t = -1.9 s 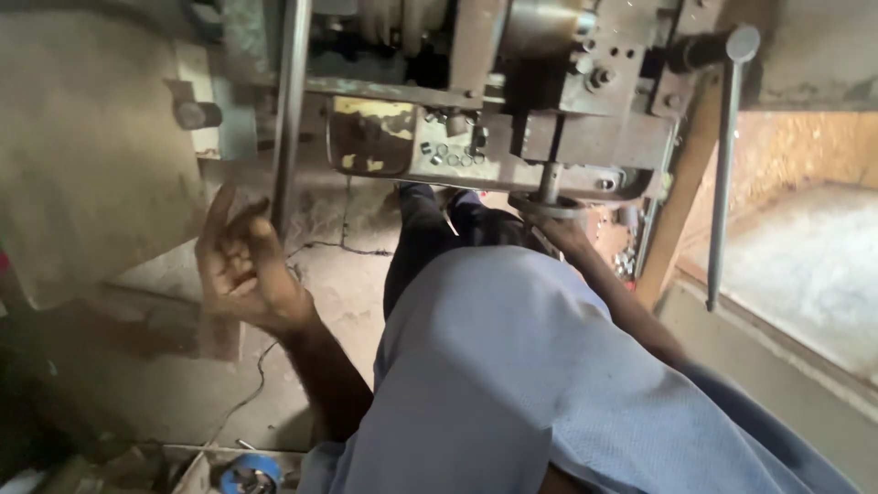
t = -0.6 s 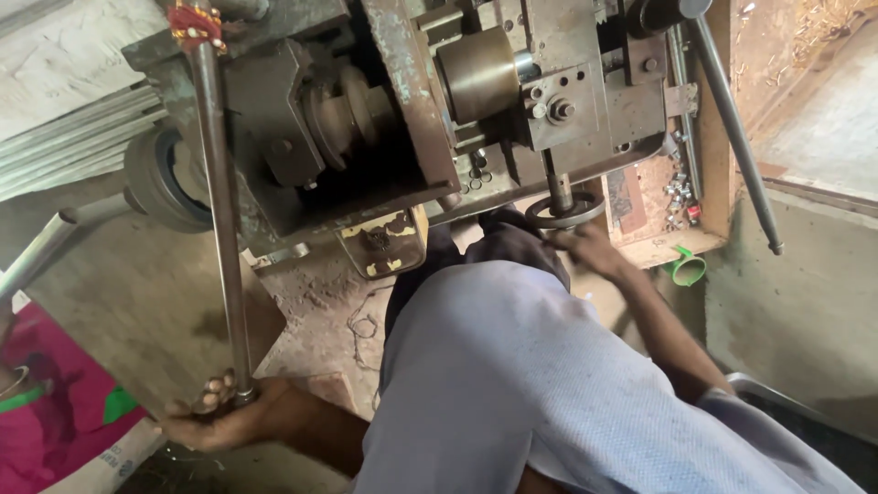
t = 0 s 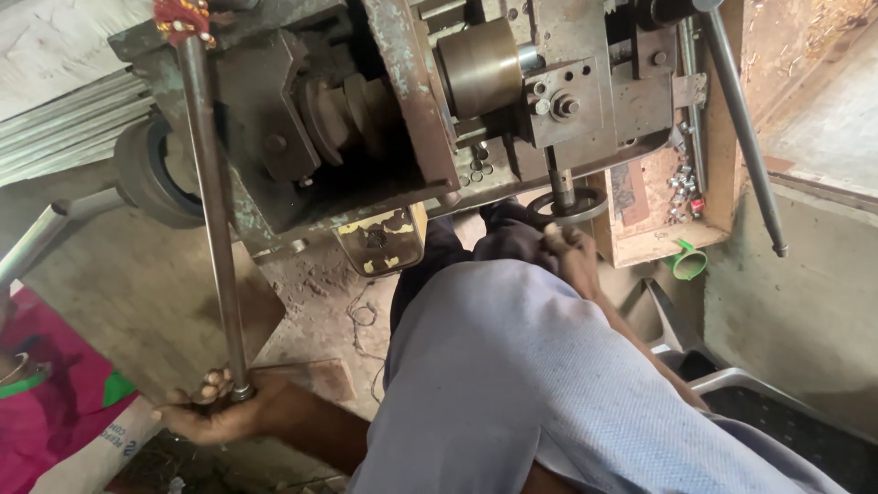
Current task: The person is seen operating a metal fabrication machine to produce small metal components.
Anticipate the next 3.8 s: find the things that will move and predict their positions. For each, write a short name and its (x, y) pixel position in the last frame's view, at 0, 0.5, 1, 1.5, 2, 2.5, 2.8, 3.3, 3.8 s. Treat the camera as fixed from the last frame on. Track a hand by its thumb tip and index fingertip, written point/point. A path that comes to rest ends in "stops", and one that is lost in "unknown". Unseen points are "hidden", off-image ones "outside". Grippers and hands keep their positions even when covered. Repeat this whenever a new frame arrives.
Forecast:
left hand: (192, 404)/(156, 405) (218, 386)/(166, 398) (210, 385)/(168, 401) (207, 390)/(163, 401) (188, 413)/(166, 401) (202, 371)/(148, 408) (190, 377)/(150, 401) (179, 391)/(161, 395) (188, 396)/(158, 392)
right hand: (551, 226)/(544, 234) (585, 229)/(580, 228) (580, 207)/(582, 198) (568, 226)/(554, 235) (620, 199)/(588, 198) (629, 187)/(595, 191) (634, 179)/(601, 191) (614, 193)/(589, 213) (583, 224)/(569, 230)

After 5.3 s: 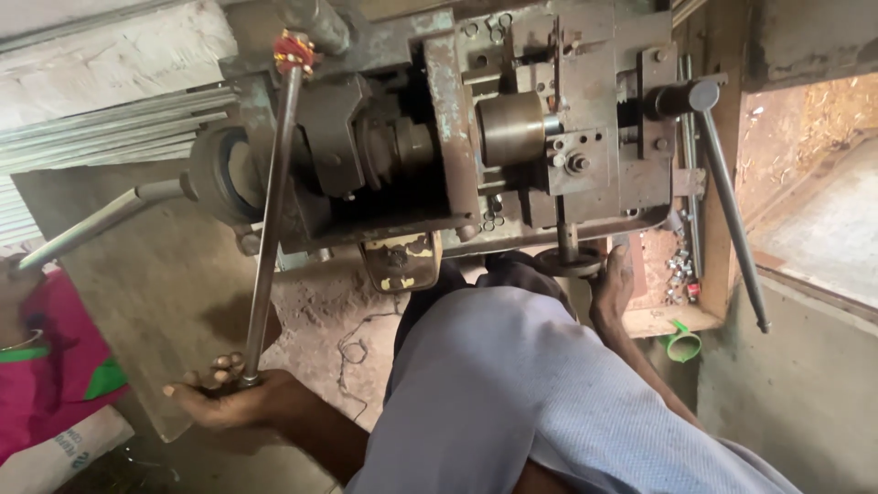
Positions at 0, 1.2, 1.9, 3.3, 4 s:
left hand: (167, 397)/(193, 376) (195, 386)/(174, 377) (182, 390)/(181, 369) (166, 396)/(191, 375) (164, 391)/(187, 371)
right hand: (623, 250)/(597, 250) (556, 270)/(551, 272) (539, 271)/(543, 272) (626, 245)/(593, 255) (578, 267)/(570, 269)

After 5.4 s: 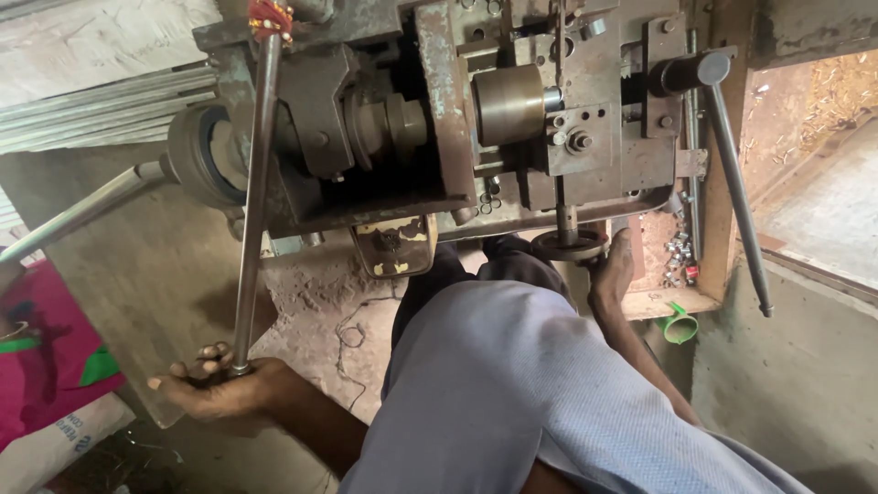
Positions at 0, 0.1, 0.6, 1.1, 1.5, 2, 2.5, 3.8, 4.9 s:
long steel lever with red cloth tie: (257, 196) (256, 197) (254, 191) (257, 188) (256, 184) (257, 186) (256, 186) (259, 180) (275, 193)
left hand: (152, 388)/(177, 366) (156, 390)/(175, 364) (150, 385)/(175, 366) (161, 386)/(177, 359) (211, 354)/(181, 364) (171, 384)/(153, 364) (155, 377)/(178, 355) (162, 372)/(183, 355) (203, 375)/(230, 360)
right hand: (627, 234)/(596, 233) (632, 234)/(596, 244) (631, 226)/(598, 256) (552, 251)/(547, 252) (571, 250)/(563, 251) (575, 259)/(566, 256) (618, 230)/(585, 241) (560, 248)/(552, 249) (544, 246)/(536, 241)

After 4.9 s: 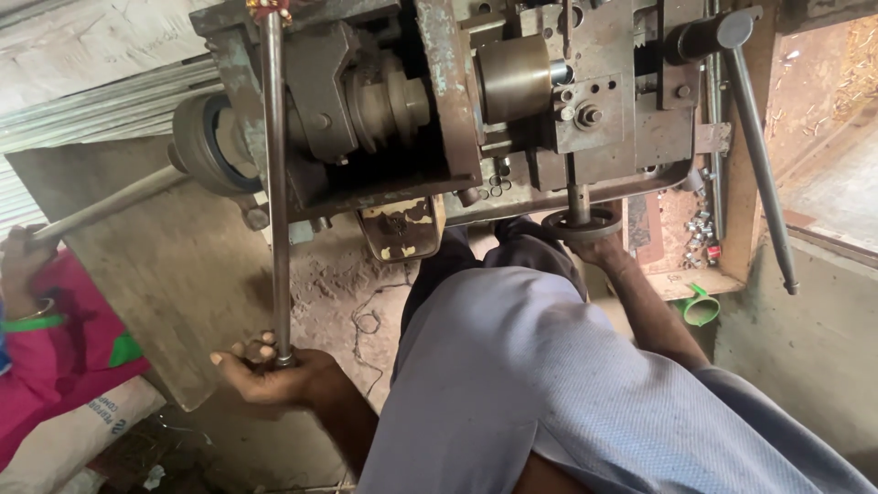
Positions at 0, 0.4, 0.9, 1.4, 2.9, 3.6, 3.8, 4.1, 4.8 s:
long steel lever with red cloth tie: (277, 182) (259, 180) (260, 178) (259, 179) (257, 172) (269, 183) (252, 180) stops
left hand: (213, 363)/(239, 349) (179, 380)/(184, 356) (175, 371)/(196, 355) (177, 367)/(201, 353) (183, 368)/(193, 347) (237, 348)/(205, 358) (204, 359)/(173, 360) (206, 353)/(177, 356) (196, 383)/(177, 357)
right hand: (556, 229)/(547, 225) (545, 243)/(540, 240) (545, 242)/(543, 245) (640, 211)/(605, 222) (552, 233)/(552, 229) (563, 231)/(557, 225) (551, 243)/(546, 243) (562, 233)/(560, 232) (644, 208)/(609, 217)

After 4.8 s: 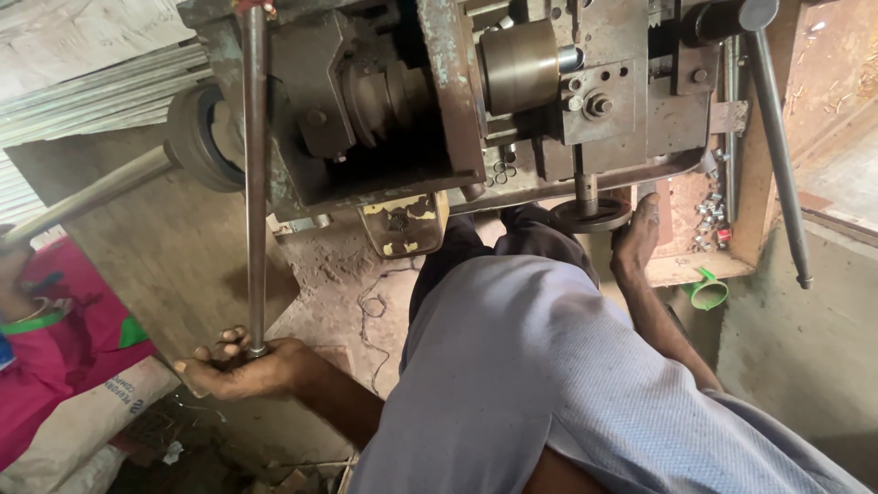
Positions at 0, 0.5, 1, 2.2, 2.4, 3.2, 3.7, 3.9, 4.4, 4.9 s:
left hand: (198, 379)/(179, 352) (224, 340)/(187, 357) (186, 361)/(204, 339) (218, 358)/(189, 351) (204, 367)/(189, 348) (193, 375)/(180, 351) (242, 334)/(211, 362) (236, 345)/(208, 359) (188, 373)/(178, 348) (220, 365)/(185, 353)
right hand: (658, 198)/(620, 206) (641, 201)/(603, 211) (600, 243)/(587, 241) (646, 204)/(615, 210) (659, 197)/(623, 202) (560, 222)/(561, 235) (558, 236)/(556, 230) (577, 222)/(568, 216) (579, 223)/(576, 221) (653, 197)/(615, 211)

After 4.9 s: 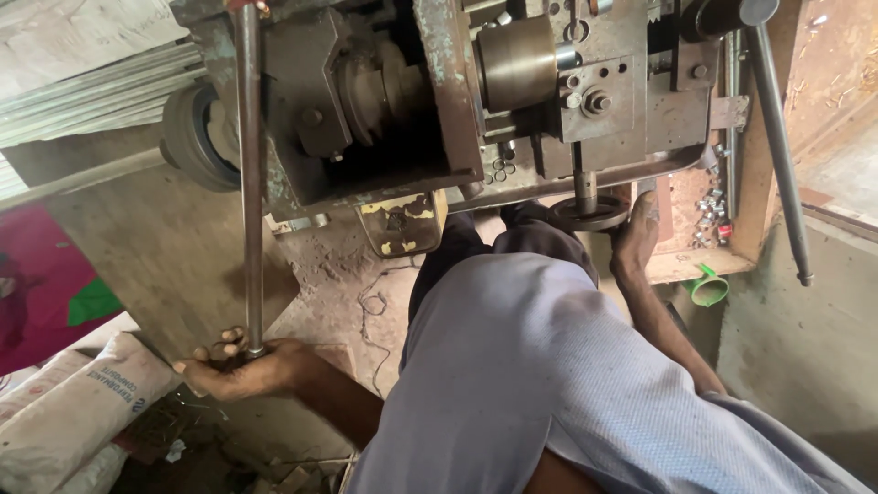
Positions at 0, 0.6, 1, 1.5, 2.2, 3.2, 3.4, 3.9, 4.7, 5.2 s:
left hand: (219, 368)/(184, 356) (203, 381)/(186, 351) (189, 373)/(190, 350) (243, 332)/(209, 365) (193, 365)/(187, 353) (216, 365)/(189, 357) (217, 352)/(183, 355) (241, 331)/(206, 362) (184, 369)/(186, 348) (200, 368)/(182, 353)
right hand: (653, 195)/(614, 209) (653, 193)/(609, 210) (579, 218)/(575, 225) (577, 217)/(568, 214) (594, 221)/(579, 236) (620, 209)/(601, 213) (551, 220)/(552, 222) (561, 226)/(554, 218) (584, 220)/(567, 232) (652, 193)/(610, 206)

